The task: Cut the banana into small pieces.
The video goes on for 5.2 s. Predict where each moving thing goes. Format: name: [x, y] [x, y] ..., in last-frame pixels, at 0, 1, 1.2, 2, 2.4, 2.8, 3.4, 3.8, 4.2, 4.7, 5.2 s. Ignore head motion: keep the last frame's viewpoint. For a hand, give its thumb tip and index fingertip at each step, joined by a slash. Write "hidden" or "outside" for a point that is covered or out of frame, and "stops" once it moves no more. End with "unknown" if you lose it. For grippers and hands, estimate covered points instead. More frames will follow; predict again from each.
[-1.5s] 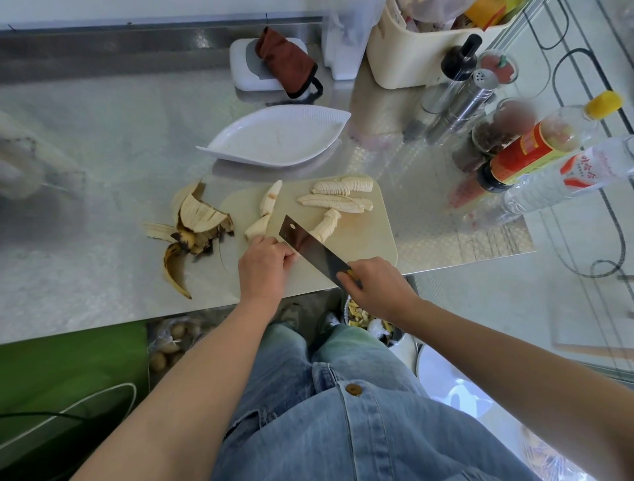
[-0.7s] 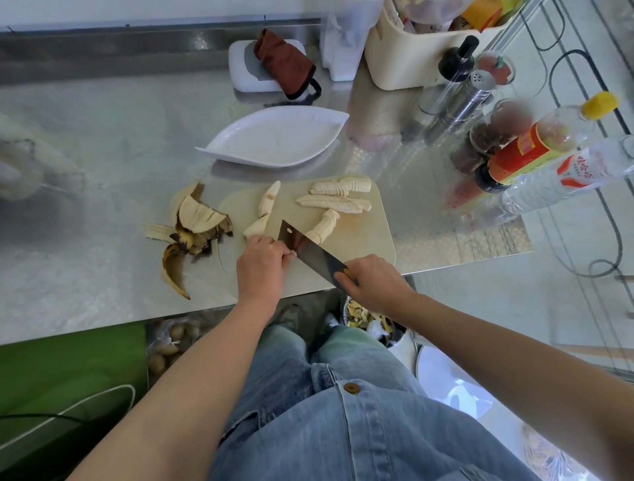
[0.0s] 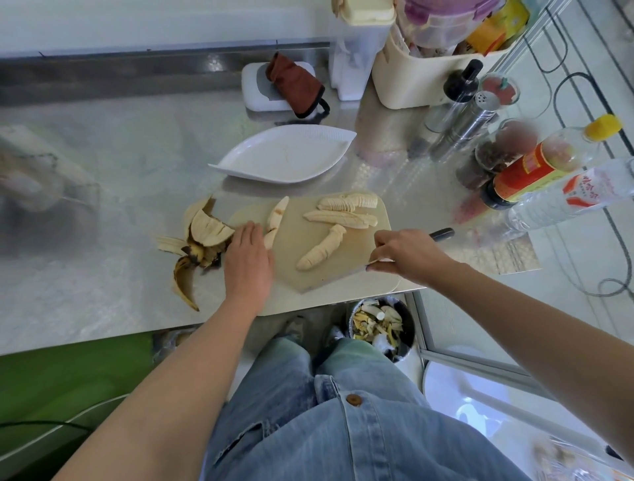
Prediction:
cleaver with black and yellow handle: [359, 270] [344, 242] [345, 227] [346, 226] [343, 236] [347, 247] [343, 250] [334, 254] [332, 265] [333, 259] [334, 257]
long curved peeled banana piece: [323, 249] [314, 226] [284, 224] [286, 218] [319, 222] stops
tapered peeled banana piece: [269, 238] [269, 238] [269, 238] [268, 236] [270, 242] [298, 260] [304, 263] stops
left hand: [264, 248]/[257, 225] [258, 236]/[252, 233] [259, 233]/[252, 233] [271, 238]/[255, 237] [270, 251]/[258, 243] [306, 272]/[288, 264] [306, 278]/[293, 270] [309, 274]/[295, 269] stops
right hand: [366, 267]/[369, 260] [356, 240]/[366, 238] [355, 226]/[364, 225] [359, 225]/[367, 226] [357, 241]/[366, 247] [362, 256]/[371, 268] [358, 263]/[371, 277] [348, 266]/[363, 280] [346, 278]/[357, 292] [345, 270]/[361, 284] [349, 271]/[364, 286]

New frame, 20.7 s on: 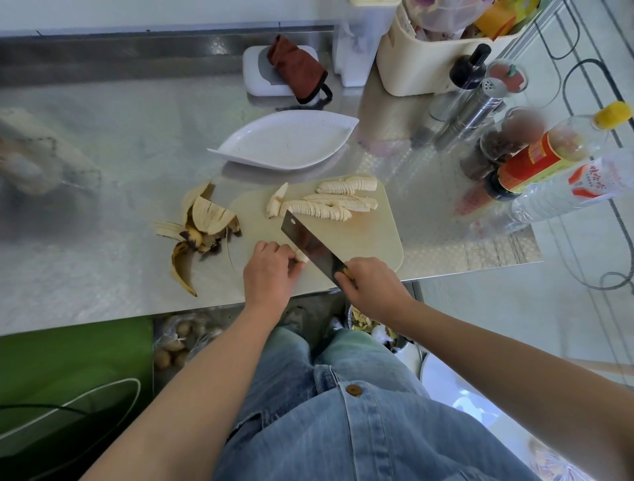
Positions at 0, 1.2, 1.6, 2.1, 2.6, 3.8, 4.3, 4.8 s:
tapered peeled banana piece: [301, 257] [301, 256] [301, 256] [301, 256] [301, 257] [309, 238] stops

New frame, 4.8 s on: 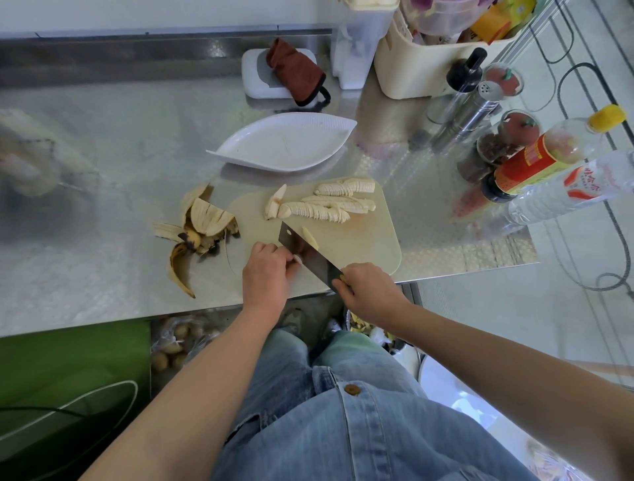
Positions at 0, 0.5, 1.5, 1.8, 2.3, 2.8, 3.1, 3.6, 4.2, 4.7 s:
cleaver with black and yellow handle: [318, 264] [318, 261] [347, 247] [345, 264] [333, 223] [335, 227] [337, 230] [346, 228] [331, 222] [334, 242]
long curved peeled banana piece: [313, 210] [313, 210] [313, 210] [313, 210] [309, 205] [304, 197] stops
tapered peeled banana piece: [308, 238] [309, 238] [307, 252] [307, 252] [298, 211] stops
short pointed peeled banana piece: [274, 202] [274, 202] [274, 202] [274, 202] [274, 202] [274, 202] [274, 202] [275, 200] [270, 223] [309, 263]
left hand: [295, 262]/[288, 261] [296, 264]/[287, 261] [279, 260]/[279, 254] [271, 248]/[265, 234] [255, 245]/[259, 228] [258, 235]/[260, 232] [263, 211]/[259, 208] [266, 211]/[267, 193] [268, 230]/[257, 222] [295, 271]/[298, 251]
right hand: [335, 278]/[350, 290] [333, 275]/[346, 288] [364, 254]/[382, 260] [358, 258]/[364, 253] [348, 222]/[355, 223] [349, 226]/[356, 225] [353, 231]/[356, 229] [362, 232]/[369, 236] [344, 233]/[362, 244] [349, 250]/[358, 258]

